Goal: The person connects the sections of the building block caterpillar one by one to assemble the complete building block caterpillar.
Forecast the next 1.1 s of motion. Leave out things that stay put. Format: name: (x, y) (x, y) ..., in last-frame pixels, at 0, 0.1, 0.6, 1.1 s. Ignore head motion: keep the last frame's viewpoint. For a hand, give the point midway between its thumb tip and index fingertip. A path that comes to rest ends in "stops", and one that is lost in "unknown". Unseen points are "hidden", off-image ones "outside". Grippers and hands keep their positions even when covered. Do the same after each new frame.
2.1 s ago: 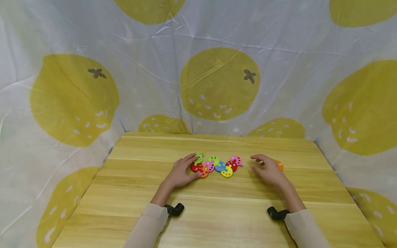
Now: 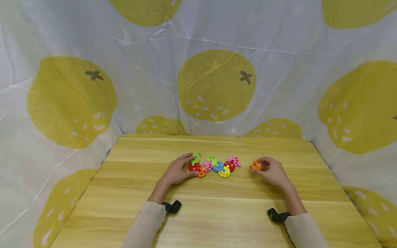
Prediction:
orange caterpillar tail block: (256, 165) (253, 164) (243, 164) (241, 165)
right hand: (251, 167) (248, 166) (238, 165) (235, 167)

